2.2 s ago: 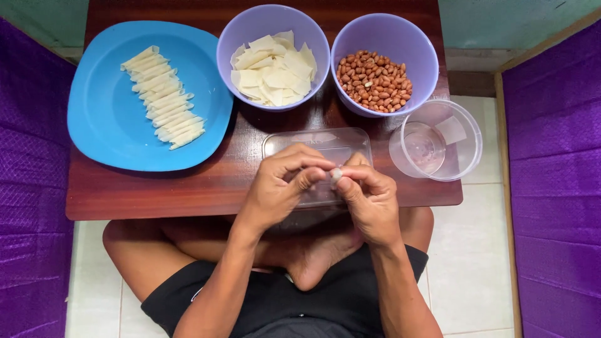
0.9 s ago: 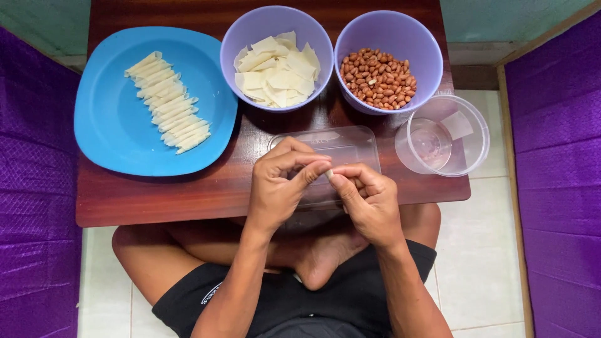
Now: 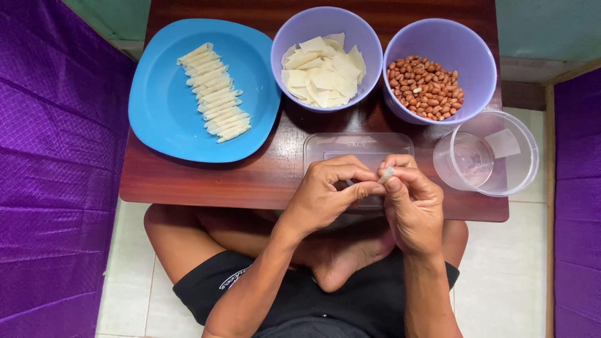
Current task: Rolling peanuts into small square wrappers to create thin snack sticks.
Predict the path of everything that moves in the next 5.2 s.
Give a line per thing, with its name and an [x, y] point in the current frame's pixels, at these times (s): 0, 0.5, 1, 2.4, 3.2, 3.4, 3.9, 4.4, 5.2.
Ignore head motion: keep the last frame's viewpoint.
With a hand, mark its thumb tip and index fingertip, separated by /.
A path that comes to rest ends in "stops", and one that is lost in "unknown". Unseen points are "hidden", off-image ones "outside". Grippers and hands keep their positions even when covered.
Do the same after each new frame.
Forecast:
rolled wrapper snack stick: [386, 176] [246, 128] [164, 31] [183, 44] stops
small white square wrapper: hidden hidden hidden hidden hidden hidden [341, 114] [352, 156] [350, 155]
left hand: [378, 187]/[380, 180] [211, 135]/[211, 124] [144, 44]/[142, 31] [224, 127]/[227, 116] [313, 97]/[321, 88] [310, 100]/[312, 88] [325, 116]/[326, 111] [355, 146]/[355, 147] [351, 140]/[351, 156]
right hand: [388, 179]/[380, 173] [257, 139]/[252, 129] [169, 16]/[178, 20] [265, 139]/[245, 125] [344, 131]/[339, 124] [343, 136]/[338, 129] [379, 122]/[367, 106] [365, 144]/[362, 142] [365, 149]/[365, 139]

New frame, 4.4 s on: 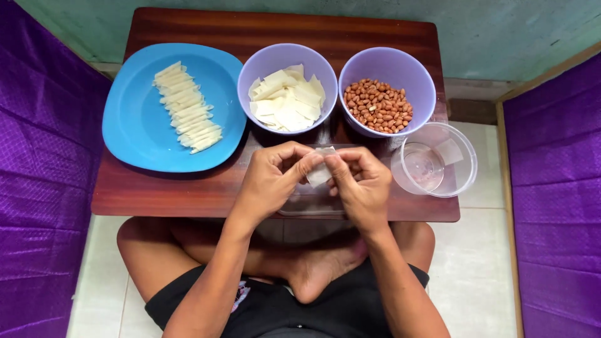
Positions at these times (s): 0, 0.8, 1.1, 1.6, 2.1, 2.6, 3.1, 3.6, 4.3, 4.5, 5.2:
small white square wrapper: [320, 168] [322, 171] [322, 182] [326, 185] [327, 189] [324, 187] [324, 175] [324, 182] [329, 179] [330, 175] [319, 182]
left hand: [321, 158]/[323, 160] [319, 154]/[321, 168] [318, 152]/[316, 178] [328, 165]/[320, 175] [330, 172]/[329, 173] [321, 164]/[326, 172] [326, 173]/[318, 181] [317, 161]/[316, 175] [320, 167]/[311, 192] [284, 151]/[303, 187] [284, 141]/[305, 170]
right hand: [332, 157]/[330, 156] [333, 161]/[333, 152] [327, 163]/[324, 158] [330, 168]/[325, 167] [331, 168]/[325, 168] [332, 173]/[326, 173] [333, 168]/[332, 180] [331, 174]/[330, 176] [341, 170]/[345, 170] [339, 170]/[341, 163] [324, 177]/[323, 174]

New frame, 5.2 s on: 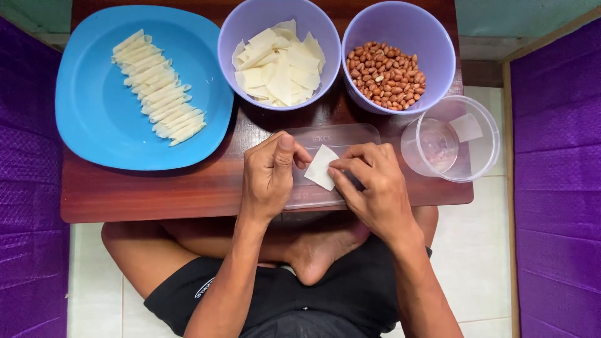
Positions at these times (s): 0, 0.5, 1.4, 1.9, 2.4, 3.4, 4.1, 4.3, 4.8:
left hand: [286, 132]/[311, 163] [293, 128]/[310, 160] [356, 27]/[370, 17] stops
right hand: [332, 167]/[331, 164] [385, 154]/[386, 149] [399, 56]/[399, 49] [374, 92]/[377, 53] [404, 72]/[396, 65] [434, 54]/[421, 54] [427, 52]/[420, 54] [418, 63]/[416, 64] [417, 40]/[412, 41]

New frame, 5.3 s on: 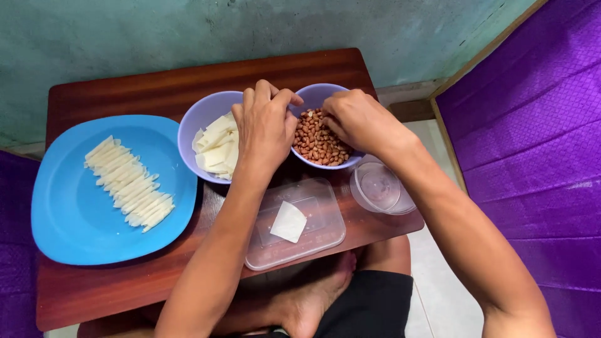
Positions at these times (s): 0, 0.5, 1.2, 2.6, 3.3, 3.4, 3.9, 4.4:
small white square wrapper: [288, 222] [288, 222] [288, 210] [285, 210] [288, 211] stops
left hand: [288, 114]/[295, 107] [304, 162]/[306, 155] [284, 232]/[285, 229] [288, 230]/[286, 228] [287, 226]/[286, 215] [286, 225]/[286, 216] [288, 226]/[289, 224] [289, 229]/[284, 228]
right hand: [329, 118]/[334, 119] [316, 223]/[310, 216] [294, 224]/[293, 224] [294, 224]/[291, 219] [297, 226]/[292, 224] [297, 225]/[292, 222] [296, 222]/[292, 220] [295, 226]/[291, 219]

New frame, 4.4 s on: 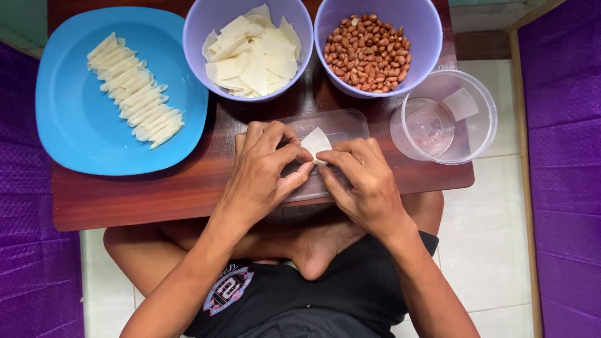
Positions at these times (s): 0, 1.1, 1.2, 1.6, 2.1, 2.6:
left hand: [313, 165]/[307, 163] [315, 166]/[313, 161] [315, 164]/[311, 162] [316, 164]/[312, 158] [314, 162]/[311, 158] [311, 159]/[310, 150]

